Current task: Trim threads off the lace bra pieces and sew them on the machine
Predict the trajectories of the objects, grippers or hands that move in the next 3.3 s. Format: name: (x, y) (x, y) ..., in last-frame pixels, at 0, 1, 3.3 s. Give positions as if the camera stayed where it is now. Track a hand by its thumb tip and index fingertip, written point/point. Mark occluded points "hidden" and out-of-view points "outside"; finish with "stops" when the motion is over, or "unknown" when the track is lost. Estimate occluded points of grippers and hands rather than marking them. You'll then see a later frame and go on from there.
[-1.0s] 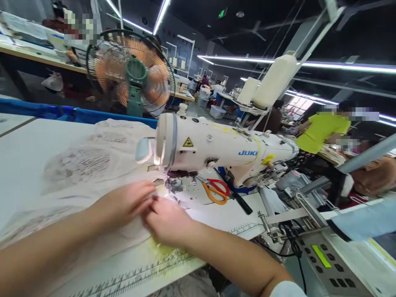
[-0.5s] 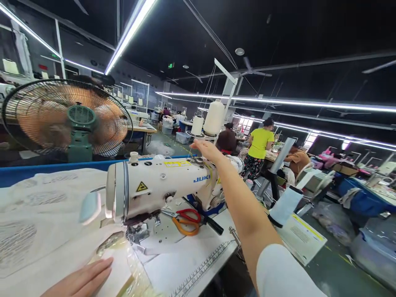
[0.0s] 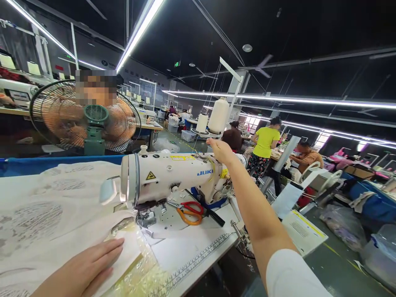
pale pink lace bra piece: (65, 260) outside (39, 285)
white sewing thread: (207, 142) (202, 165) hidden
left hand: (105, 265)/(127, 249) (103, 278)/(120, 262) unknown
right hand: (207, 139)/(203, 147) (200, 170)/(196, 174) (134, 284)/(138, 253)

